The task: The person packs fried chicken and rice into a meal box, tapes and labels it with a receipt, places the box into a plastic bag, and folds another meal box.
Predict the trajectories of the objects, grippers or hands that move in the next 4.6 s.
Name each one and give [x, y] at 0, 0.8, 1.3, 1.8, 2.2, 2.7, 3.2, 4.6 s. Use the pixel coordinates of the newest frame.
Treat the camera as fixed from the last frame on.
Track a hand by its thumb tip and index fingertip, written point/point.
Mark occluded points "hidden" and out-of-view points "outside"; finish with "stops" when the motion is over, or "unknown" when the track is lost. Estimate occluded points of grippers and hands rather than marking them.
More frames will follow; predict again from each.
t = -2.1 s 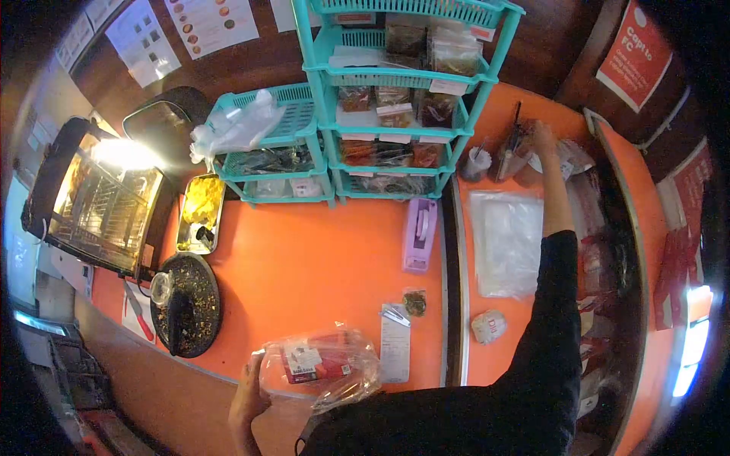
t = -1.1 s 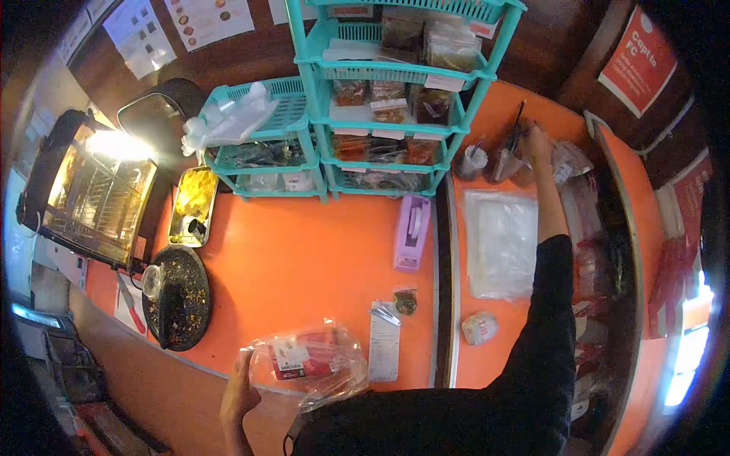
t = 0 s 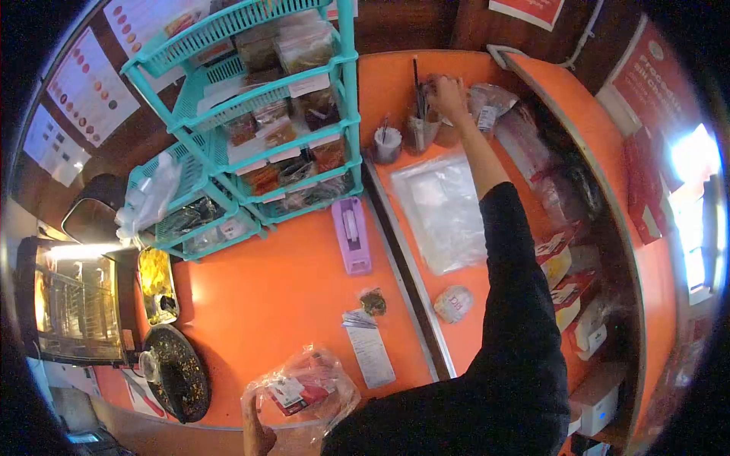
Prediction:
red meal box with white label: [300, 390] [300, 390] [300, 390] [300, 390] [300, 390] [294, 400] [309, 385] [263, 377]
clear plastic bag: [303, 391] [304, 393] [303, 398] [290, 415] [259, 438] [261, 452] [283, 417] [242, 407]
thin black utensil: [430, 100] [436, 70] [434, 63] [341, 261] [268, 423] hidden hidden hidden
left hand: [263, 427]/[256, 396] [261, 428]/[250, 395] [262, 433]/[249, 400] [249, 430]/[228, 402] [207, 445]/[189, 424] outside/[238, 433] [253, 434]/[233, 391] [225, 408]/[235, 399]
right hand: [430, 87]/[429, 78] [435, 46]/[438, 30] [444, 13]/[452, 3] [262, 433]/[242, 425] [297, 423]/[286, 397] [291, 453]/[258, 424] [290, 420]/[286, 406] [284, 443]/[273, 396]

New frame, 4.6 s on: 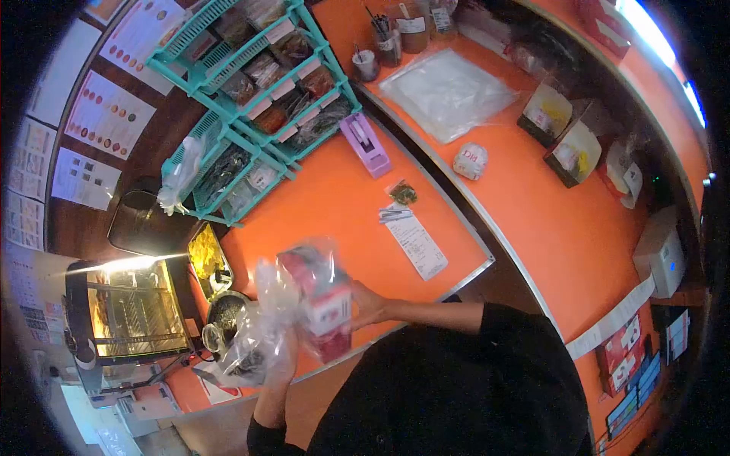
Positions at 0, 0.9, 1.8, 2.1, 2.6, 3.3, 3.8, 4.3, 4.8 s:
red meal box with white label: [318, 299] [343, 283] [346, 276] [344, 275] [340, 274] [340, 276] [342, 274] [342, 277] [344, 289]
clear plastic bag: [291, 308] [326, 279] [327, 271] [327, 271] [322, 267] [319, 272] [321, 270] [323, 272] [324, 277]
left hand: [277, 320]/[287, 311] [315, 272]/[313, 271] [323, 274]/[322, 270] [321, 271]/[322, 268] [322, 271]/[317, 271] [323, 271]/[318, 267] [324, 271]/[318, 268] [327, 272]/[323, 272] [332, 280]/[326, 275]
right hand: [337, 335]/[317, 280] [369, 64]/[363, 57] [350, 42]/[357, 34] [337, 225]/[338, 223] [326, 283]/[326, 274] [328, 266]/[327, 263] [329, 266]/[327, 263] [331, 272]/[330, 268] [341, 277]/[333, 270]

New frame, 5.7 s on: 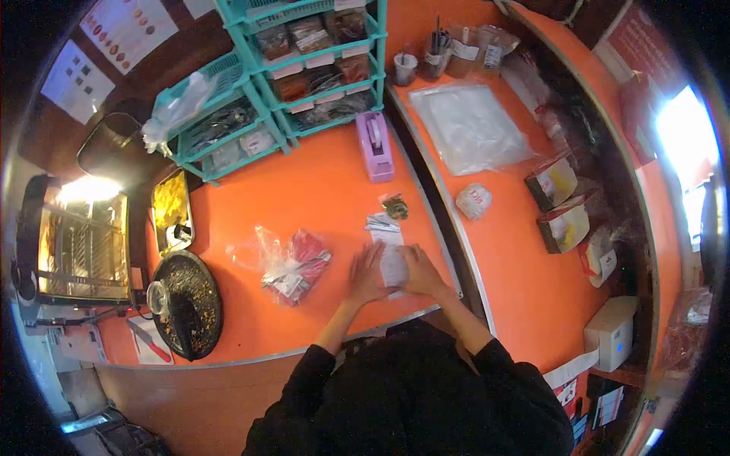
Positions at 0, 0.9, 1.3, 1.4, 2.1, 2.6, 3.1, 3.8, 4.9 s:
red meal box with white label: [298, 267] [298, 267] [298, 267] [298, 267] [298, 267] [295, 270] [295, 250] [282, 173] hidden
clear plastic bag: [285, 264] [285, 264] [285, 264] [285, 264] [285, 264] [280, 266] [286, 243] [276, 168] hidden
paper receipt: [390, 258] [390, 258] [390, 258] [390, 258] [377, 268] [301, 286] [292, 260] [279, 179] hidden
strip of clear tape: hidden [378, 156] [392, 200] [394, 200] [372, 250] [287, 274] hidden hidden hidden
left hand: [396, 288]/[384, 245] [366, 166]/[384, 174] [386, 171]/[387, 173] [386, 173]/[385, 175] [346, 260]/[344, 259] [277, 300]/[274, 302] [260, 264]/[271, 250] [286, 258]/[293, 251] outside
right hand: [402, 279]/[403, 252] [375, 153]/[379, 161] [400, 224]/[404, 231] [401, 222]/[405, 228] [392, 256]/[399, 261] [309, 259]/[309, 248] [322, 228]/[319, 225] [391, 211]/[390, 196] outside

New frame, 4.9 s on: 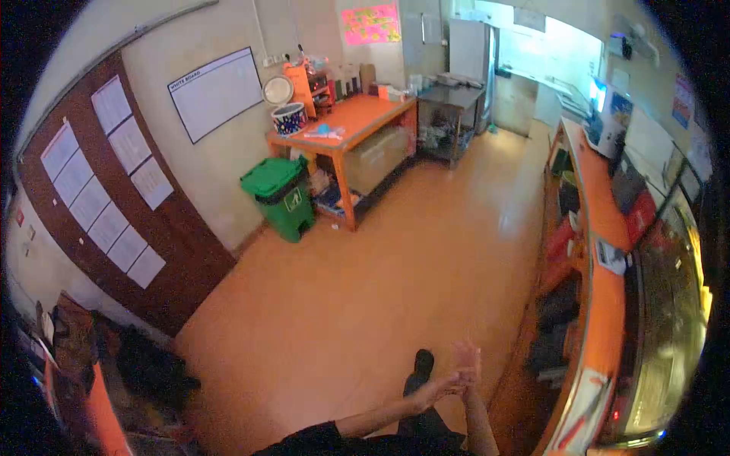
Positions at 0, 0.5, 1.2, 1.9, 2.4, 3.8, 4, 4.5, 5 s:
red meal box with open flaps: hidden [348, 81] [348, 81] [348, 81] [342, 78] [358, 74] [386, 88] [414, 148] [498, 268]
left hand: [455, 374]/[472, 374] [416, 205]/[418, 197] [407, 128]/[408, 129] [362, 104]/[359, 103] [353, 90]/[347, 85] [358, 92]/[348, 94] [388, 100]/[374, 111] [433, 162]/[432, 178] [530, 280]/[537, 298]
right hand: [473, 350]/[460, 342] [420, 194]/[404, 189] [423, 109]/[423, 110] [356, 88]/[354, 87] [344, 86]/[342, 87] [373, 78]/[371, 79] [383, 92]/[382, 92] [379, 150]/[375, 155] [447, 325]/[448, 348]

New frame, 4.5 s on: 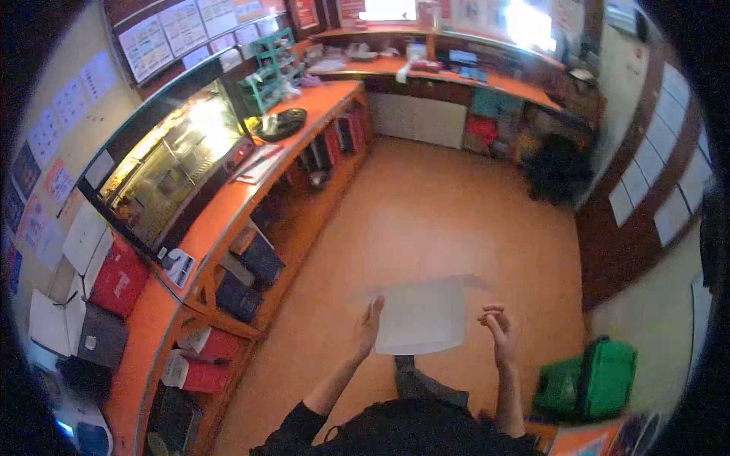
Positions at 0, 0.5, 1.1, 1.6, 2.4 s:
red meal box with open flaps: [420, 316] [324, 169] [358, 99] [314, 81] [314, 75]
paper-wrapped rice ball: hidden hidden [341, 65] [341, 65] [317, 72]
left hand: [382, 299]/[383, 292] [299, 167]/[296, 166] [346, 106]/[345, 114] [308, 88]/[302, 92] [312, 80]/[309, 86]
right hand: [482, 323]/[483, 307] [362, 154]/[360, 157] [374, 93]/[374, 101] [342, 75]/[345, 73] [317, 76]/[313, 75]

